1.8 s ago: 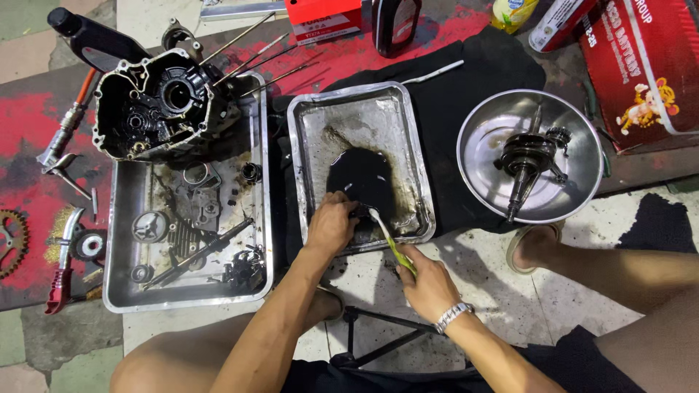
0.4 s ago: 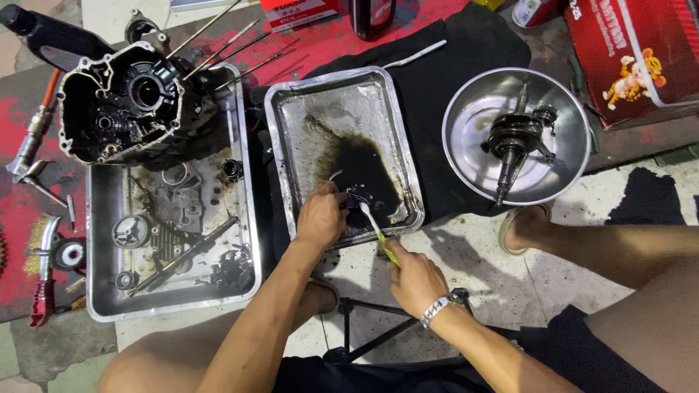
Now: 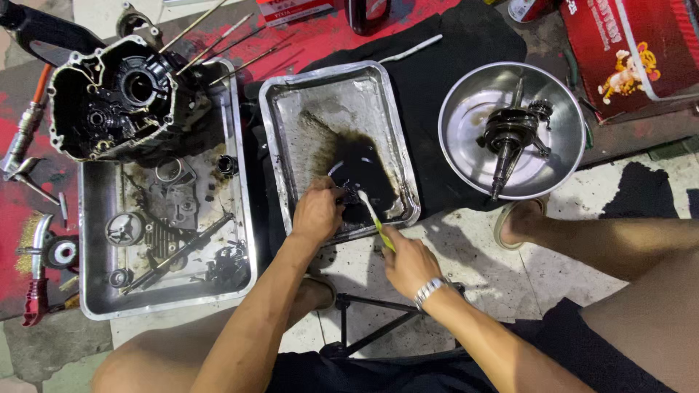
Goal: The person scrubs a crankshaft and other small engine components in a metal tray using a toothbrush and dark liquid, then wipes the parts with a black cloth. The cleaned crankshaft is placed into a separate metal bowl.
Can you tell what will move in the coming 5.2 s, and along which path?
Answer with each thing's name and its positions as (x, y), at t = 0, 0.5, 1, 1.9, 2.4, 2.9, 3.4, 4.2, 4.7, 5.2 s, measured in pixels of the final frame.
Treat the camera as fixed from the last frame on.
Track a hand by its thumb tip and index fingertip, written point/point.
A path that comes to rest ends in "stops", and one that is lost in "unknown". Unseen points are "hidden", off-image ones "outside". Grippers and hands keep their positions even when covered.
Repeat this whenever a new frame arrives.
green and white toothbrush: (378, 224) (370, 221) (378, 228) (367, 222) (371, 222) (365, 217) (370, 219) (373, 217) (378, 222) (370, 212)
right hand: (389, 251)/(383, 228) (379, 250)/(376, 227) (389, 254)/(384, 232) (386, 256)/(378, 232) (385, 248)/(375, 226) (382, 253)/(373, 224) (384, 245)/(377, 223) (389, 246)/(384, 227) (384, 245)/(381, 227) (380, 237)/(376, 217)

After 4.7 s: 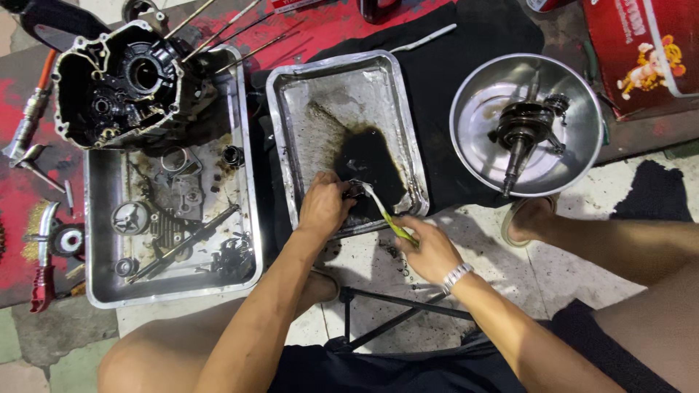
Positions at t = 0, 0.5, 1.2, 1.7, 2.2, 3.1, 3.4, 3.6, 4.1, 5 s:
green and white toothbrush: (387, 215) (378, 205) (379, 207) (389, 216) (377, 210) (399, 211) (396, 208) (394, 207) (402, 205) (384, 200)
right hand: (392, 240)/(389, 220) (389, 231)/(384, 211) (391, 234)/(387, 213) (402, 242)/(394, 222) (387, 234)/(384, 214) (412, 235)/(408, 217) (406, 231)/(403, 214) (406, 231)/(405, 216) (408, 226)/(409, 208) (393, 230)/(394, 204)

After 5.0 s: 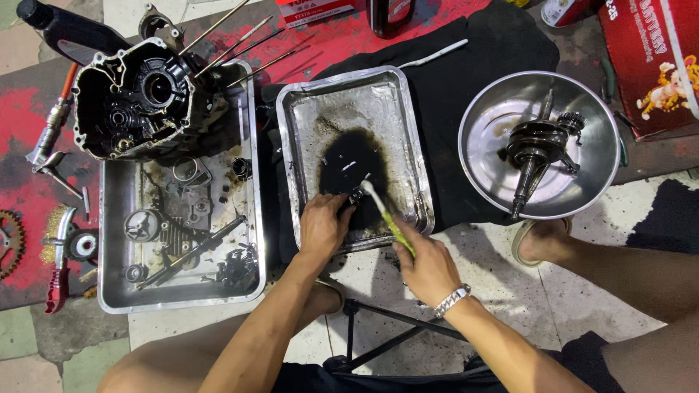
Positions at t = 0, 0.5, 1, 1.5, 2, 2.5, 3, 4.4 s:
green and white toothbrush: (388, 217) (367, 228) (366, 206) (368, 220) (376, 220) (377, 219) (370, 223) (368, 217)
small oily metal engine part: (355, 198) (355, 195) (353, 193) (354, 197) (357, 197) (357, 195) (354, 197) (345, 183)
left hand: (351, 208)/(345, 196) (351, 209)/(347, 201) (353, 208)/(346, 203) (354, 208)/(346, 200) (354, 210)/(347, 204) (354, 208)/(347, 202) (354, 208)/(346, 203) (344, 203)/(332, 178)
right hand: (397, 248)/(398, 220) (378, 268)/(375, 230) (372, 248)/(378, 211) (376, 256)/(379, 228) (380, 250)/(383, 221) (384, 256)/(383, 224) (383, 260)/(381, 226) (382, 250)/(382, 221)

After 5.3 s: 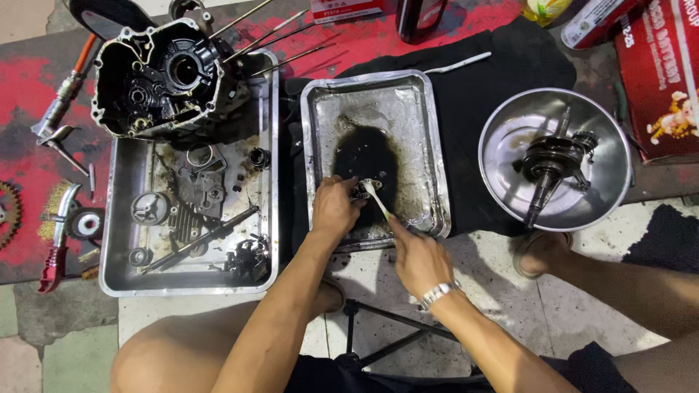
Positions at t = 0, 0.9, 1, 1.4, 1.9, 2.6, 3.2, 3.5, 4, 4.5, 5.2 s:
green and white toothbrush: (386, 213) (384, 215) (384, 214) (385, 217) (387, 206) (388, 204) (407, 212) (406, 219) (402, 220) (389, 209) (393, 205)
small oily metal engine part: (365, 189) (366, 186) (365, 186) (365, 187) (362, 191) (366, 188) (377, 184) (379, 188) (375, 190) stops
left hand: (362, 204)/(354, 178) (362, 203)/(354, 180) (361, 202)/(353, 178) (361, 203)/(353, 180) (361, 204)/(354, 179) (368, 211)/(354, 193) (369, 191)/(373, 180) (370, 191)/(370, 185) (368, 191)/(368, 185) (370, 204)/(366, 183) (371, 201)/(365, 182)
right hand: (402, 242)/(394, 216) (403, 248)/(395, 219) (401, 244)/(393, 214) (398, 242)/(391, 215) (401, 233)/(395, 211) (403, 233)/(395, 205) (414, 240)/(414, 209) (414, 247)/(411, 218) (412, 247)/(409, 220) (401, 239)/(397, 212) (404, 238)/(402, 212)

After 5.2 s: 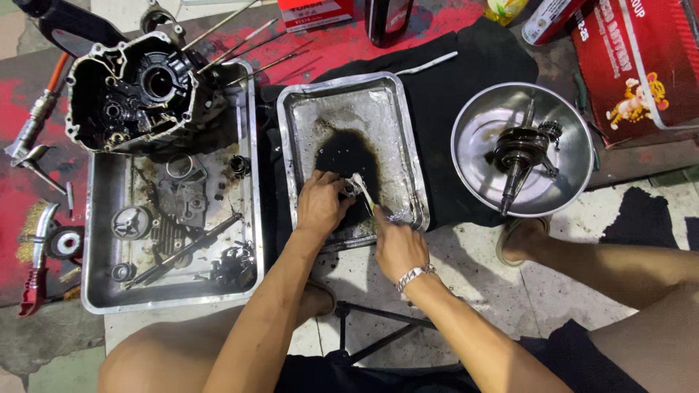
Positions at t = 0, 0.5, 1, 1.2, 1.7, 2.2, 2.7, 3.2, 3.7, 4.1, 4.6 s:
green and white toothbrush: (371, 204) (371, 222) (391, 221) (394, 221) (383, 219) (365, 217) (363, 203) (360, 209) (364, 207) (365, 213) (367, 205)
left hand: (351, 201)/(344, 183) (347, 203)/(343, 190) (351, 200)/(340, 187) (347, 192)/(340, 188) (344, 194)/(329, 180) (340, 197)/(336, 182) (340, 196)/(334, 185) stops
right hand: (383, 235)/(380, 210) (382, 252)/(377, 223) (398, 255)/(396, 223) (399, 249)/(397, 221) (387, 246)/(387, 217) (371, 242)/(368, 212) (369, 233)/(366, 208) (365, 238)/(364, 209) (367, 240)/(368, 210) (369, 229)/(374, 192) (370, 237)/(372, 209)

